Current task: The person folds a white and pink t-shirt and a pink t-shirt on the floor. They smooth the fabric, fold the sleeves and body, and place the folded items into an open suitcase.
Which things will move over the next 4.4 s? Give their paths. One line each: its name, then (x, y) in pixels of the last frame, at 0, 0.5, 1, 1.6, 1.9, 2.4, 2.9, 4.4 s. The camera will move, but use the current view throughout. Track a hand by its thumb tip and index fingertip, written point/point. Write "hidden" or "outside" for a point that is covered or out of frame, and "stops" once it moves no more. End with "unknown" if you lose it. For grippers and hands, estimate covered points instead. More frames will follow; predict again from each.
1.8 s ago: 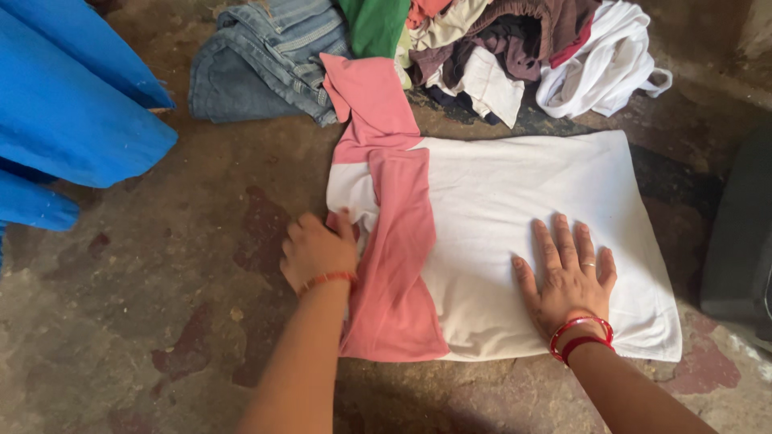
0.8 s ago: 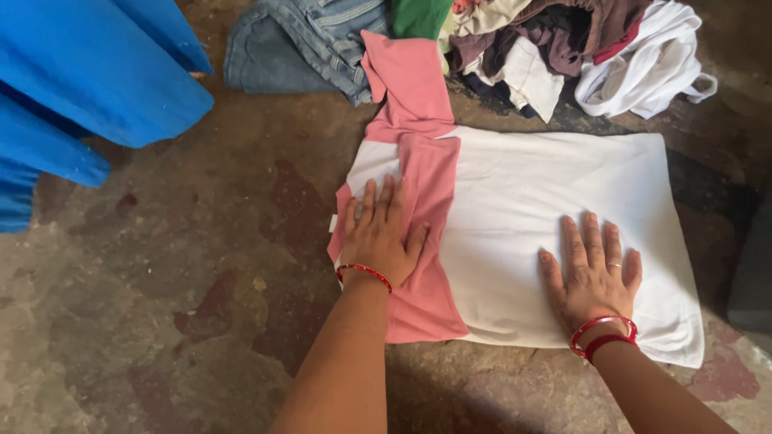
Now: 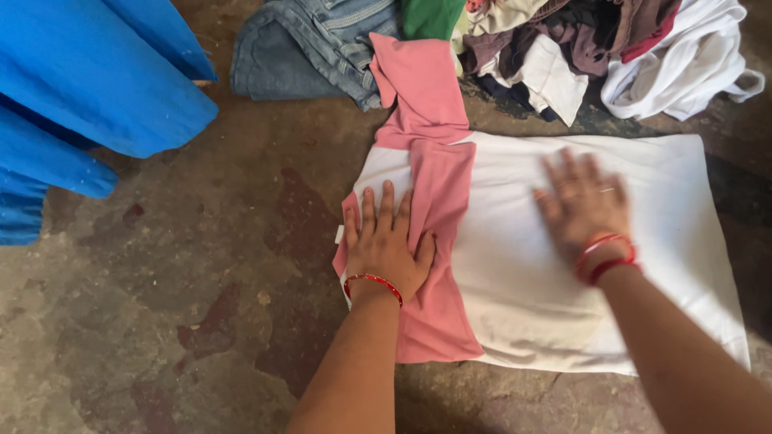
white t-shirt with pink sleeves: (521, 247) (521, 247) (495, 254) (519, 268) (520, 266) (516, 270) (515, 261) (519, 240)
left hand: (427, 239)/(405, 193) (409, 233)/(398, 190) (415, 230)/(388, 186) (396, 257)/(389, 227) (377, 284)/(374, 263) (409, 261)/(387, 236) (408, 232)/(378, 229) (408, 253)/(404, 244)
right hand: (540, 200)/(549, 165) (516, 170)/(515, 160) (432, 175)/(442, 149) (478, 146)/(477, 128) (489, 147)/(485, 125) (552, 208)/(557, 187) (691, 353)/(727, 351) (697, 309)/(712, 288)

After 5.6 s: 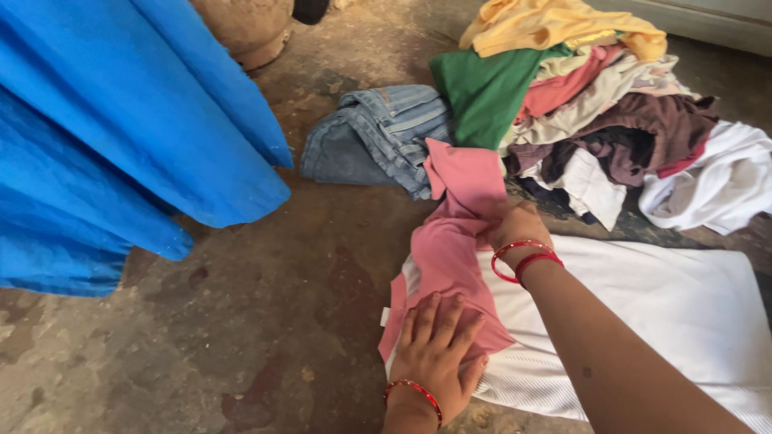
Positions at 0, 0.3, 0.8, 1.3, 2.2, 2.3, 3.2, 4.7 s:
white t-shirt with pink sleeves: (531, 311) (531, 317) (556, 319) (560, 311) (564, 308) (557, 302) (575, 317) (571, 321)
left hand: (482, 361)/(475, 314) (479, 356)/(472, 309) (475, 352)/(460, 312) (480, 351)/(457, 312) (473, 345)/(459, 321) (472, 343)/(462, 320) (515, 385)/(522, 352) (499, 366)/(484, 303)
right hand: (483, 233)/(481, 211) (490, 184)/(485, 175) (540, 268)/(554, 232) (527, 370)/(525, 326) (652, 351)/(657, 343) (633, 333)/(655, 356) (638, 349)/(645, 328) (643, 280)/(645, 246)

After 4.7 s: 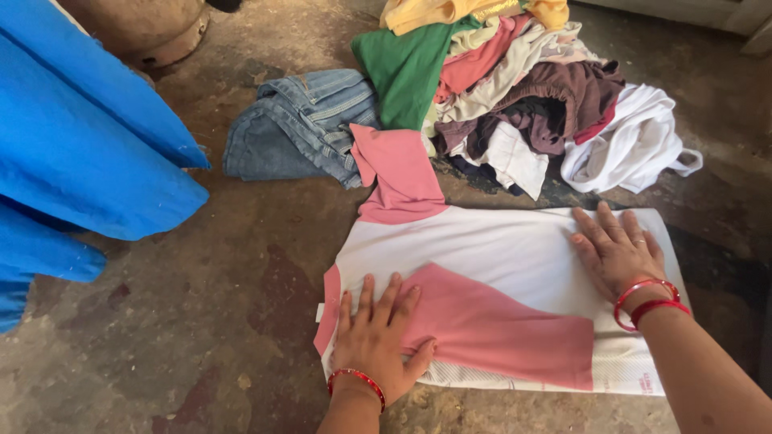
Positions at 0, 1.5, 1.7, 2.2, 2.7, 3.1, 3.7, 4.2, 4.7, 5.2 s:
white t-shirt with pink sleeves: (495, 292) (470, 289) (472, 297) (504, 292) (510, 291) (505, 288) (514, 294) (512, 296) (515, 309) (516, 302)
left hand: (429, 345)/(412, 284) (426, 342)/(405, 281) (425, 335)/(398, 278) (418, 328)/(398, 309) (409, 317)/(398, 309) (424, 319)/(411, 318) (380, 264)/(382, 238) (375, 233)/(372, 215) (393, 269)/(390, 259) (361, 248)/(355, 235)
right hand: (568, 243)/(569, 211) (401, 164)/(412, 152) (416, 248)/(396, 245) (611, 213)/(597, 185) (613, 213)/(613, 202) (625, 233)/(628, 219) (630, 233)/(632, 219) (641, 236)/(649, 226) (662, 256)/(648, 246) (663, 242)/(657, 223)

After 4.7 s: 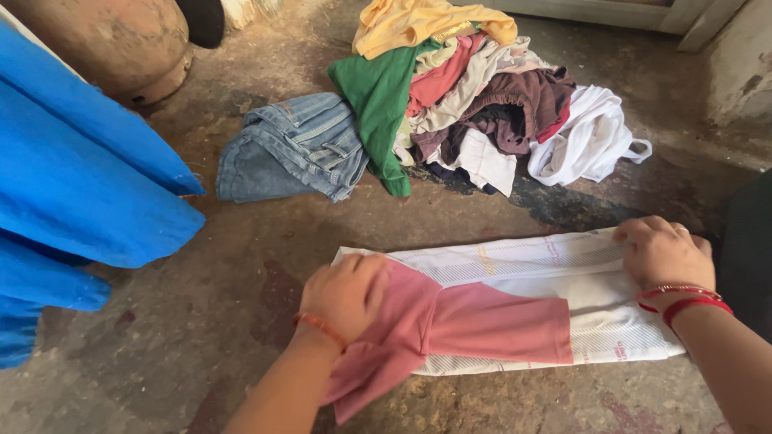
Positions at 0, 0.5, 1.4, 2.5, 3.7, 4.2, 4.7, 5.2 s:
white t-shirt with pink sleeves: (497, 307) (499, 301) (484, 313) (484, 313) (452, 321) (464, 321) (469, 315) (463, 311)
left hand: (378, 280)/(375, 270) (348, 263)/(341, 251) (402, 301)/(348, 271) (401, 303)/(344, 271) (321, 389)/(326, 337) (326, 376)/(325, 315) (415, 270)/(410, 248) (390, 310)/(385, 275)
right hand: (631, 246)/(618, 237) (632, 233)/(625, 215) (553, 261)/(572, 228) (585, 271)/(606, 238) (440, 327)/(438, 281) (354, 361)/(351, 336) (508, 298)/(530, 297) (514, 310)/(526, 286)

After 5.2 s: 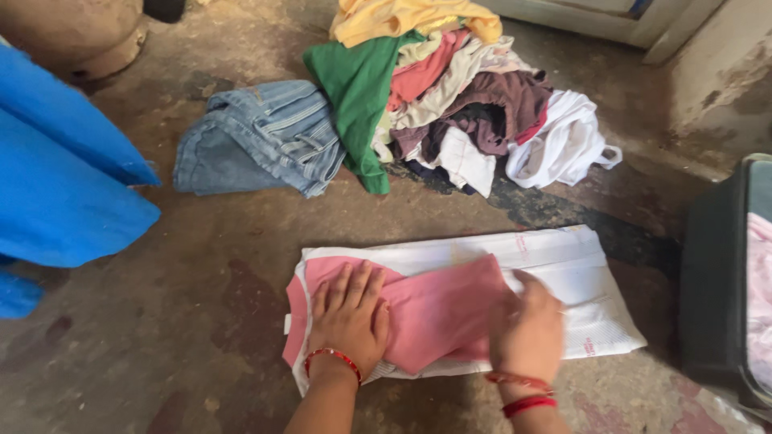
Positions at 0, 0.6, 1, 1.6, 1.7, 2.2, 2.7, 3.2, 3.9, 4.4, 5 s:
white t-shirt with pink sleeves: (456, 307) (474, 306) (474, 306) (474, 306) (474, 306) (474, 306) (473, 304) (471, 302) (449, 311) (499, 313) (393, 309)
left hand: (381, 308)/(376, 272) (386, 308)/(381, 268) (384, 311)/(380, 269) (388, 313)/(373, 267) (389, 313)/(373, 266) (392, 313)/(352, 264) (392, 310)/(353, 262) (396, 305)/(372, 254) (572, 253)/(560, 239) (546, 243)/(568, 229) (331, 244)/(351, 252)
right hand: (503, 306)/(515, 282) (409, 326)/(421, 278) (483, 301)/(503, 266) (517, 296)/(531, 256) (514, 293)/(531, 255) (539, 261)/(553, 228) (613, 265)/(629, 260) (597, 312)/(627, 302) (576, 314)/(606, 307) (588, 308)/(617, 284) (340, 338)/(351, 306)

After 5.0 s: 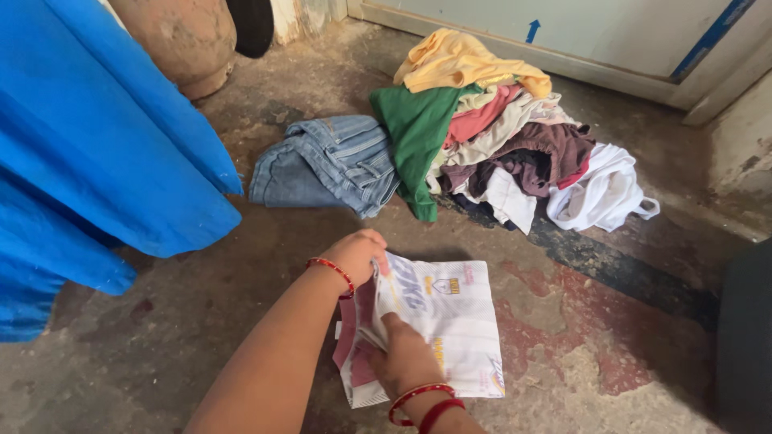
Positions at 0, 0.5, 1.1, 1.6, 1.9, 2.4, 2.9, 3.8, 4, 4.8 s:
white t-shirt with pink sleeves: (428, 325) (416, 327) (409, 322) (409, 322) (409, 322) (409, 322) (409, 322) (409, 322) (407, 312) (423, 322)
left hand: (369, 262)/(387, 271) (415, 294)/(418, 273) (400, 315)/(355, 279) (394, 316)/(354, 281) (394, 316)/(354, 282) (393, 310)/(352, 279) (389, 306)/(347, 277) (389, 305)/(347, 278) (389, 304)/(349, 275) (442, 370)/(430, 299)
right hand: (375, 349)/(386, 321) (431, 304)/(434, 284) (431, 316)/(447, 272) (428, 313)/(439, 271) (451, 319)/(461, 280) (416, 321)/(416, 285) (440, 289)/(447, 259) (432, 301)/(450, 266) (452, 298)/(489, 282) (472, 275)/(469, 272)

